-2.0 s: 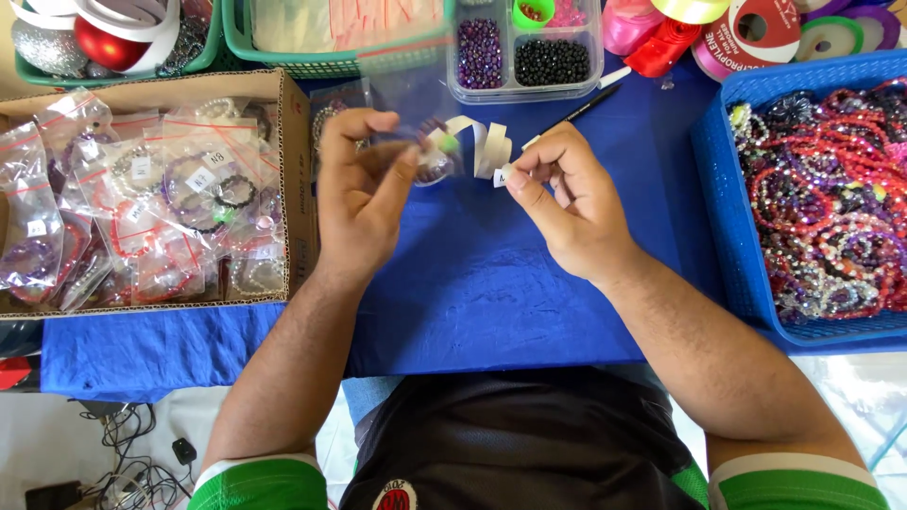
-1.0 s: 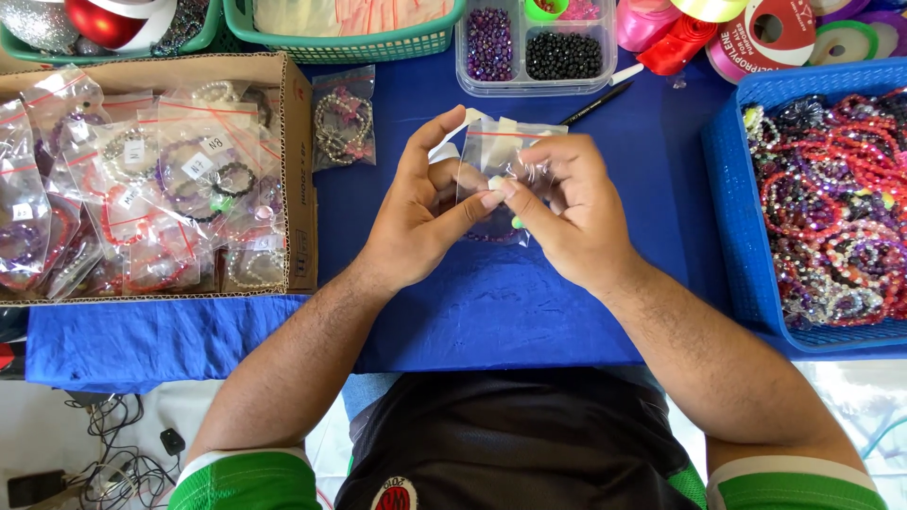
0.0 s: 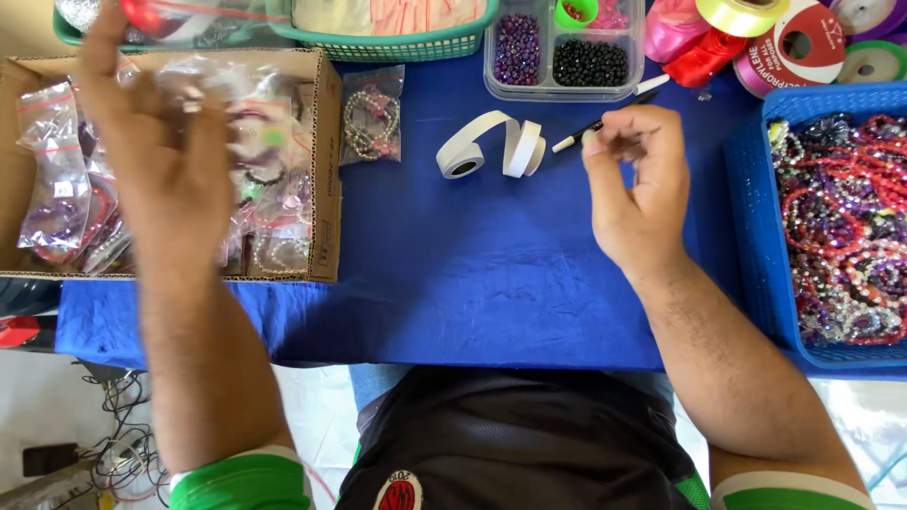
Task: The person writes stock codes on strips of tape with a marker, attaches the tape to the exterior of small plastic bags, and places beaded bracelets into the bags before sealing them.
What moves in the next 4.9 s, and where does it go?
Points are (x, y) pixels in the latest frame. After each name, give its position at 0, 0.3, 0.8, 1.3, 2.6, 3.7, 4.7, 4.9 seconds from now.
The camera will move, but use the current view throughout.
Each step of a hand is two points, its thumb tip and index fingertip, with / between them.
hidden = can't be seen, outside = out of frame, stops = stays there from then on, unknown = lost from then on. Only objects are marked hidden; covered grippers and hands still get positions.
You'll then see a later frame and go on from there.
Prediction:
zip bag with purple bracelets and green bead: (248, 120) (227, 162) stops
small white label marked N9: (335, 156) (213, 137) stops
roll of white label tape: (461, 160) (461, 160) (458, 168) (488, 180) (485, 189) (479, 192) (490, 198) (491, 198)
black marker with white end: (598, 125) (598, 125) (611, 145) (566, 171) (596, 157) (613, 172) (596, 229) (591, 231)
left hand: (209, 123)/(116, 49) (212, 165)/(111, 103) (456, 189)/(432, 156) (483, 205)/(474, 175) (494, 208)/(496, 175) (501, 210)/(503, 177) (504, 220)/(504, 183) (505, 220)/(504, 186)
right hand: (590, 141)/(612, 133) (607, 150)/(598, 124) (604, 158)/(603, 143) (522, 207)/(514, 165) (548, 188)/(544, 167) (616, 169)/(621, 121) (554, 222)/(552, 204) (552, 220)/(551, 206)

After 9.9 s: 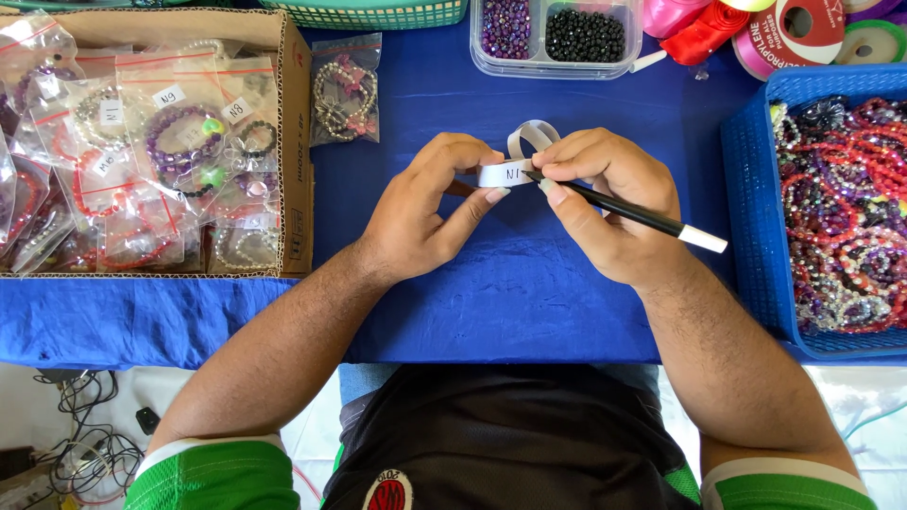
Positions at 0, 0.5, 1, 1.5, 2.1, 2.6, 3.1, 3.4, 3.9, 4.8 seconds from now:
roll of white label tape: (490, 176) (491, 173) (477, 158) (469, 152) (492, 155) (493, 154) (466, 125) (474, 140) stops
black marker with white end: (626, 210) (626, 215) (626, 147) (605, 99) stops
small white label marked N10: (513, 173) (514, 170) (501, 153) (496, 144) (511, 162) (516, 155) (533, 140) (554, 132) (549, 135) (506, 176)
zip bag with silver and pink bracelets: (346, 91) (346, 91) (346, 91) (346, 91) (346, 91) (346, 91) (346, 91) (346, 91) (369, 83) (483, 138)
left hand: (494, 196)/(496, 154) (495, 194)/(496, 155) (485, 175)/(480, 143) (482, 171)/(475, 138) (490, 194)/(491, 154) (492, 188)/(492, 149) (479, 156)/(472, 122) (470, 174)/(474, 144) (415, 140)/(380, 83) (467, 151)/(468, 117)
right hand: (552, 190)/(553, 175) (555, 185)/(556, 173) (647, 137)/(662, 85) (548, 152)/(556, 130) (508, 171)/(522, 139) (513, 165)/(529, 150) (535, 149)/(551, 141) (546, 141)/(567, 118) (547, 148)/(565, 122) (526, 181)/(531, 169)

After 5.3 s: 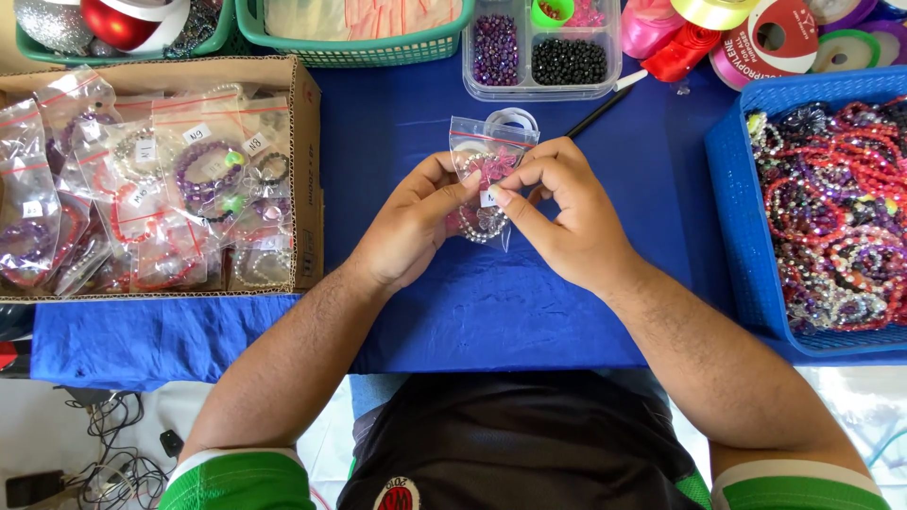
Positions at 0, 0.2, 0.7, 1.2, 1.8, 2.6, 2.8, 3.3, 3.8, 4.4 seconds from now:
roll of white label tape: (473, 158) (473, 158) (473, 158) (473, 158) (473, 158) (473, 158) (473, 158) (473, 158) (483, 124) (494, 118)
small white label marked N10: (490, 197) (487, 197) (489, 197) (495, 203) (489, 200) (293, 169) (245, 161) stops
zip bag with silver and pink bracelets: (485, 181) (486, 180) (489, 181) (497, 191) (489, 181) (237, 161) stops
left hand: (468, 173)/(483, 162) (469, 175)/(485, 162) (473, 201)/(481, 159) (476, 207)/(484, 167) (466, 193)/(464, 150) (243, 174)/(212, 127) (430, 190)/(415, 147) (504, 215)/(485, 208) (494, 177)/(484, 140) (506, 145)/(485, 118)
right hand: (499, 201)/(509, 191) (493, 202)/(512, 184) (513, 186)/(542, 139) (515, 201)/(546, 132) (514, 216)/(541, 134) (509, 202)/(525, 154) (518, 215)/(525, 174) (813, 212)/(826, 184) (844, 228)/(848, 203) (807, 245)/(819, 219)

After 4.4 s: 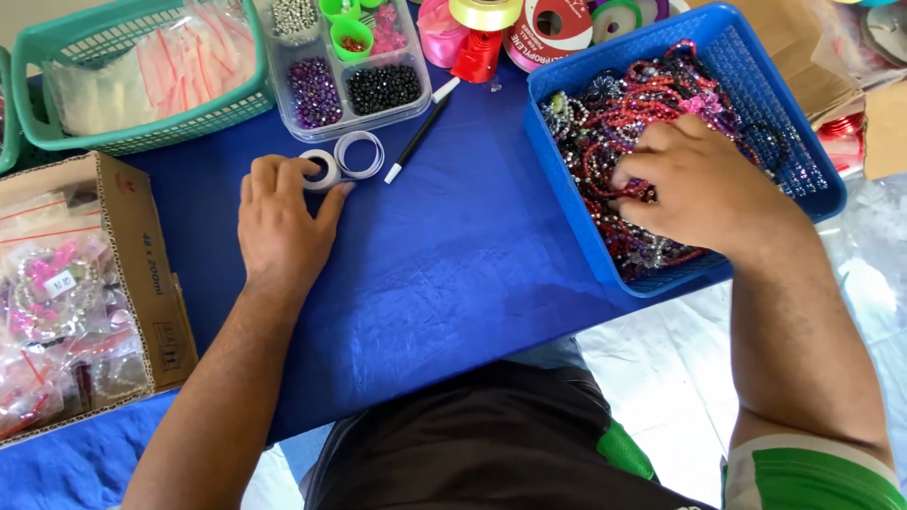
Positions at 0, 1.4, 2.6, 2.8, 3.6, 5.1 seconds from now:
roll of white label tape: (317, 170) (284, 189) stops
red beaded bracelet: (619, 195) (334, 265) (330, 272) hidden hidden (353, 244)
small clear zip bag: hidden (123, 77) (326, 259) (323, 279) (318, 295) (320, 273)
left hand: (342, 190)/(311, 171) (122, 79)/(101, 75) (313, 241)/(310, 246) (317, 253)/(310, 261) (353, 313)/(328, 244) (350, 298)/(318, 231)
right hand: (623, 211)/(626, 185) (346, 251)/(363, 243) (347, 234)/(338, 225) (346, 257)/(322, 223) (342, 266)/(315, 245) (365, 227)/(360, 220)

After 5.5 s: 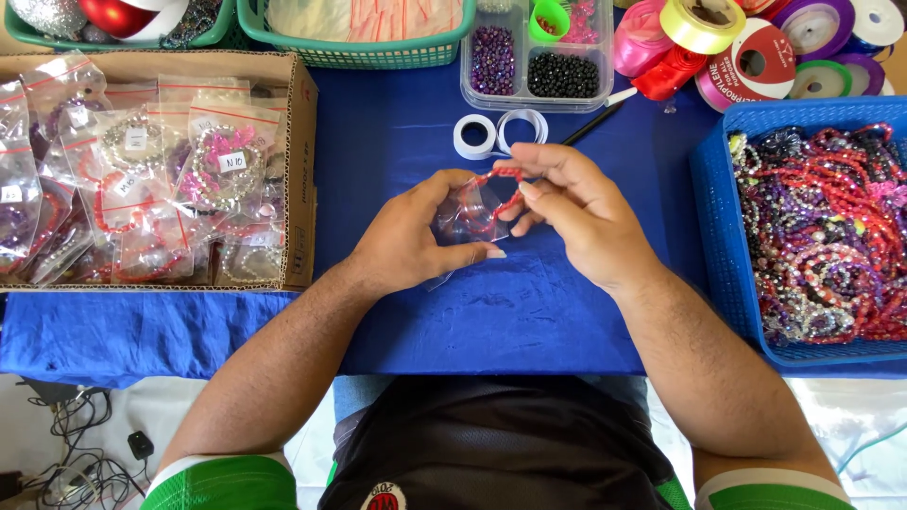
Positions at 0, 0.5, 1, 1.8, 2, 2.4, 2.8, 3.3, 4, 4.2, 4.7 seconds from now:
red beaded bracelet: (493, 198) (478, 210) (490, 208) (479, 255) (487, 232) (488, 253) (486, 256) (483, 258) (484, 249) (483, 255) (479, 261)
small clear zip bag: (461, 231) (467, 224) (484, 217) (487, 232) (495, 209) (490, 225) (485, 228) (483, 228) (485, 220) (484, 226) (481, 231)
left hand: (485, 258)/(473, 186) (489, 250)/(473, 172) (487, 241)/(477, 199) (476, 210)/(472, 220) (468, 201)/(456, 195) (470, 216)/(481, 175) (464, 201)/(454, 159) (454, 186)/(461, 192) (452, 183)/(456, 189) (456, 188)/(459, 195) (465, 199)/(470, 207)
right hand: (527, 192)/(512, 158) (505, 207)/(506, 203) (517, 188)/(510, 178) (528, 188)/(521, 162) (532, 183)/(527, 158) (536, 177)/(531, 156) (521, 182)/(512, 200) (518, 186)/(511, 192) (518, 191)/(524, 193) (507, 200)/(513, 200) (503, 204)/(505, 207)

